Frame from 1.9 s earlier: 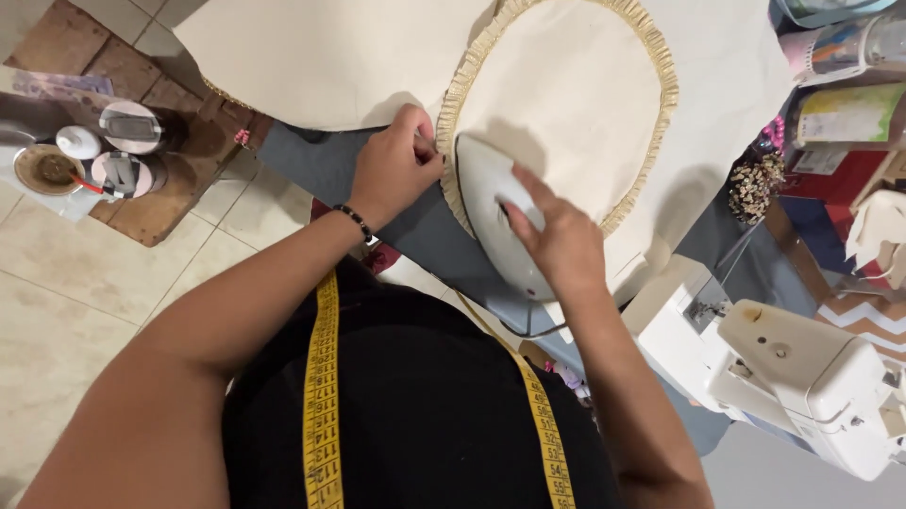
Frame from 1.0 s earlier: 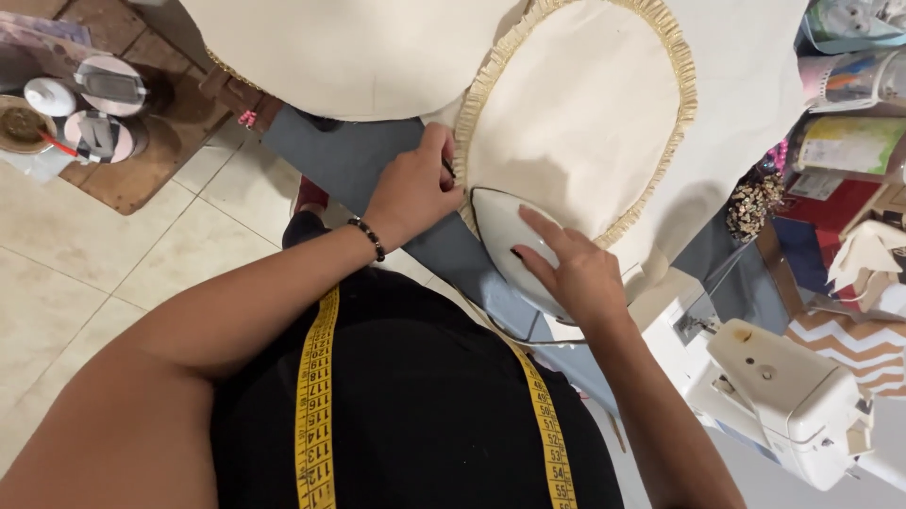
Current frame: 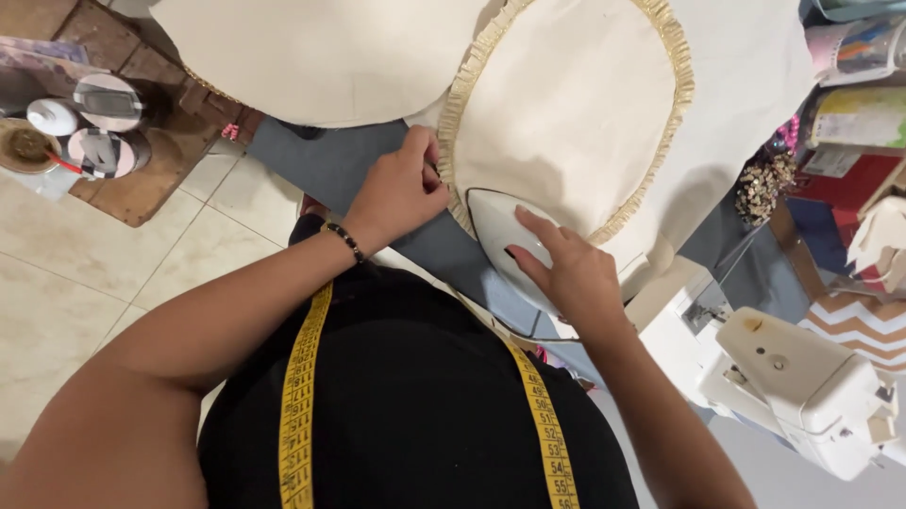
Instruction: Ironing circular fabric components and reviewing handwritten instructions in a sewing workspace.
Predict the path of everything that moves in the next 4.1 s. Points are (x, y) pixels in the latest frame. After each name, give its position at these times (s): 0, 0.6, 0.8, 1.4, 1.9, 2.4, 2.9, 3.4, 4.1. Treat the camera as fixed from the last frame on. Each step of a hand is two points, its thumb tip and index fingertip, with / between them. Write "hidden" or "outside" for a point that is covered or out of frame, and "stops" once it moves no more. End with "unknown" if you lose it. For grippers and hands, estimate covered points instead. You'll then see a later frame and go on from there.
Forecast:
white clothes iron: (521, 252) (600, 306) (604, 316) (582, 283) (601, 261) (568, 209) (596, 176) (598, 168) (503, 196)
round cream fabric with gold ruffle: (563, 116) (566, 137) (539, 150) (535, 141) (534, 139) (534, 139) (534, 139) (534, 139) (540, 134)
left hand: (441, 192)/(432, 163) (441, 200)/(429, 172) (419, 235)/(404, 210) (495, 270)/(521, 228) (488, 270)/(519, 226) (478, 240)/(512, 176) (471, 237)/(500, 183) (415, 173)/(395, 169) (410, 166)/(400, 175)
right hand: (512, 251)/(515, 211) (601, 287)/(624, 263) (609, 295)/(634, 274) (589, 257)/(612, 239) (611, 234)/(633, 221) (584, 176)/(605, 158) (600, 138)/(620, 123) (615, 115)/(635, 106) (492, 183)/(508, 146)

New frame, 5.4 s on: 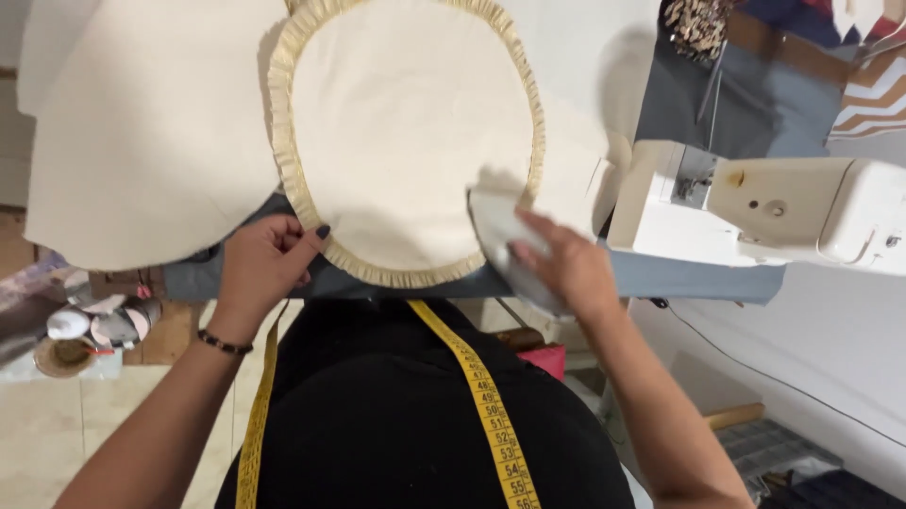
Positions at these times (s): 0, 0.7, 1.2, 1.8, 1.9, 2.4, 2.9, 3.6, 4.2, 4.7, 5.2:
white clothes iron: (521, 252) (530, 262) (520, 265) (464, 290) (472, 294) (440, 280) (592, 332) (649, 358) (617, 309) (488, 148) (432, 149)
round cream fabric with gold ruffle: (408, 139) (420, 144) (420, 144) (420, 144) (420, 144) (420, 144) (426, 158) (579, 98) (460, 163) (431, 166) (429, 168)
left hand: (324, 233)/(310, 247) (415, 305)/(424, 290) (382, 297)/(386, 285) (320, 302)/(323, 291) (303, 286)/(311, 277) (271, 210)/(260, 179) (314, 96)/(289, 86) (557, 247)/(620, 223) (476, 291)/(503, 267) (438, 316)/(440, 306) (315, 191)/(297, 206)
right hand: (519, 242)/(525, 207) (511, 271)/(501, 232) (497, 284)/(493, 242) (427, 315)/(410, 273) (438, 315)/(424, 274) (404, 302)/(392, 257) (589, 329)/(606, 291) (659, 352)/(675, 317) (609, 304)/(624, 265) (474, 131)/(488, 101) (416, 145)/(414, 98)

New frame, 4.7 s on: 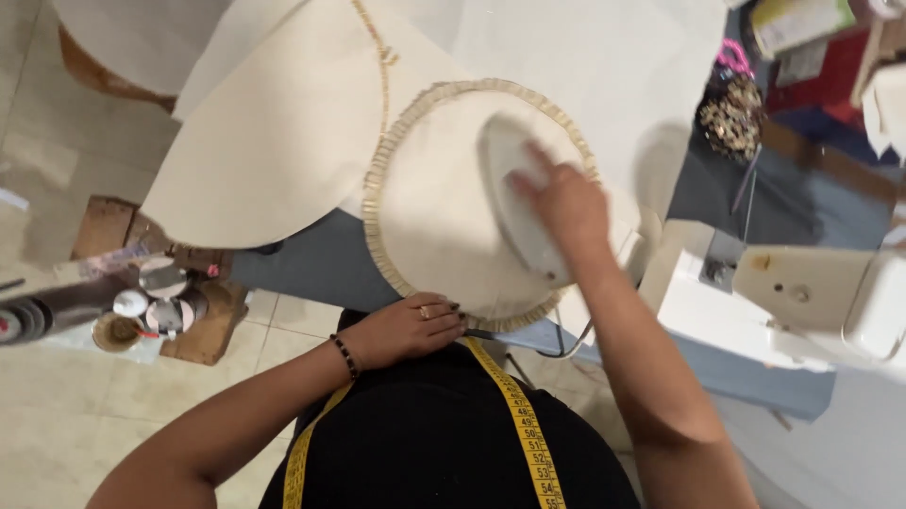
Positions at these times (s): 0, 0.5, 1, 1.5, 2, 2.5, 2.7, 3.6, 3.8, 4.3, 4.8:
white clothes iron: (527, 198) (477, 189) (489, 168) (492, 152) (459, 185) (440, 270) (451, 290) (522, 314) (541, 328) (573, 276) (596, 231)
left hand: (458, 339)/(461, 330) (373, 209)/(355, 220) (373, 220)/(364, 223) (367, 235)/(360, 231) (369, 225)/(367, 234) (360, 256)/(365, 258) (353, 264)/(352, 262) (443, 307)/(461, 283) (455, 326)/(478, 307) (467, 334)/(494, 324) (470, 331)/(495, 322)
right hand: (516, 181)/(532, 160) (465, 183)/(470, 147) (469, 133)/(484, 102) (467, 117)/(481, 85) (440, 163)/(441, 126) (427, 273)/(417, 235) (429, 296)/(416, 259) (514, 325)/(524, 287) (535, 311)/(551, 280) (570, 233)/(589, 215) (594, 191)/(614, 177)

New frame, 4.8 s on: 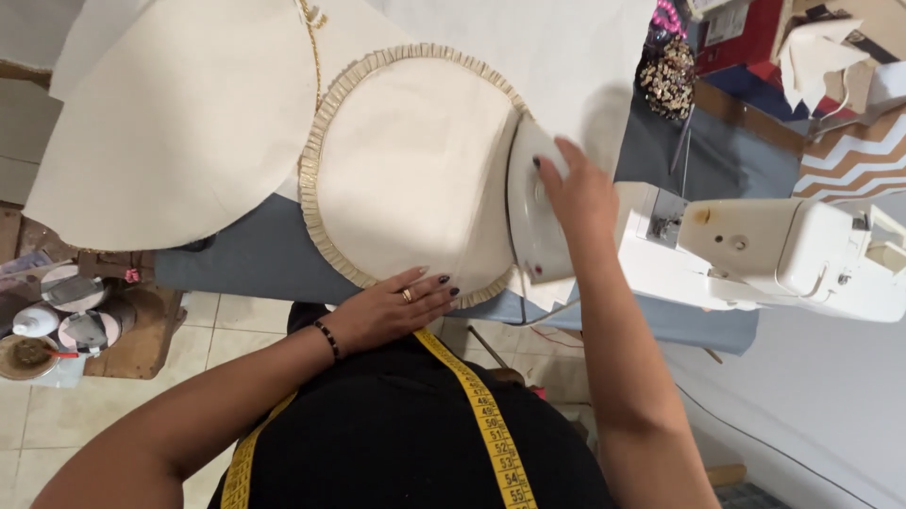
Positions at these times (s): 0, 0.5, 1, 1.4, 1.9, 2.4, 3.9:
white clothes iron: (545, 204) (542, 189) (546, 229) (547, 247) (522, 218) (481, 128) (457, 292)
left hand: (428, 315)/(453, 303) (430, 316)/(450, 307) (429, 314)/(452, 305) (433, 318)/(456, 305) (425, 320)/(440, 309) (414, 314)/(426, 305) (363, 233)/(375, 213)
right hand: (540, 163)/(559, 147) (534, 148)/(552, 129) (549, 183)/(564, 174) (559, 208)/(574, 201) (517, 194)/(534, 167) (468, 82)/(484, 59) (421, 320)/(410, 275)

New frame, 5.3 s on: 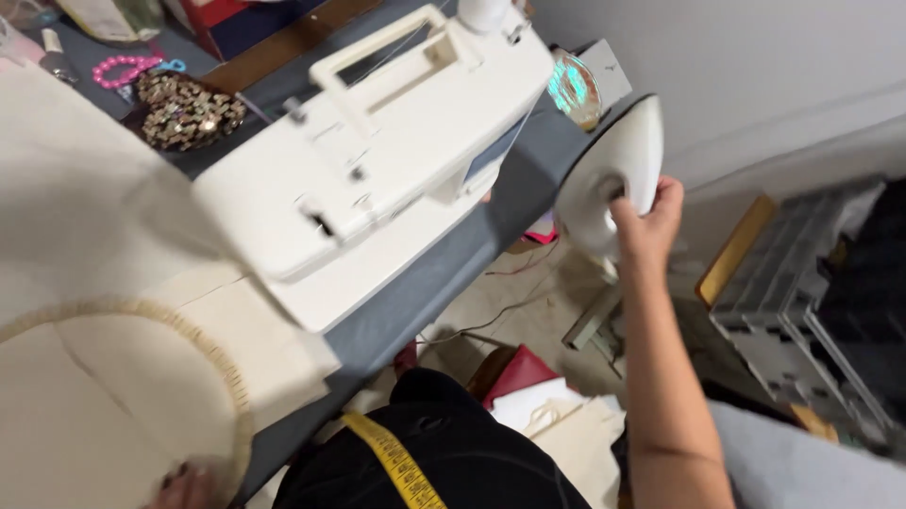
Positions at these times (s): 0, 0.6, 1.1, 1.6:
white clothes iron: (612, 184) (566, 148) hidden hidden
round cream fabric with gold ruffle: (99, 421) (99, 421) (115, 447) outside
left hand: (245, 473)/(212, 436) outside/(203, 500) outside outside
right hand: (608, 202)/(634, 187) (564, 169)/(601, 151) unknown

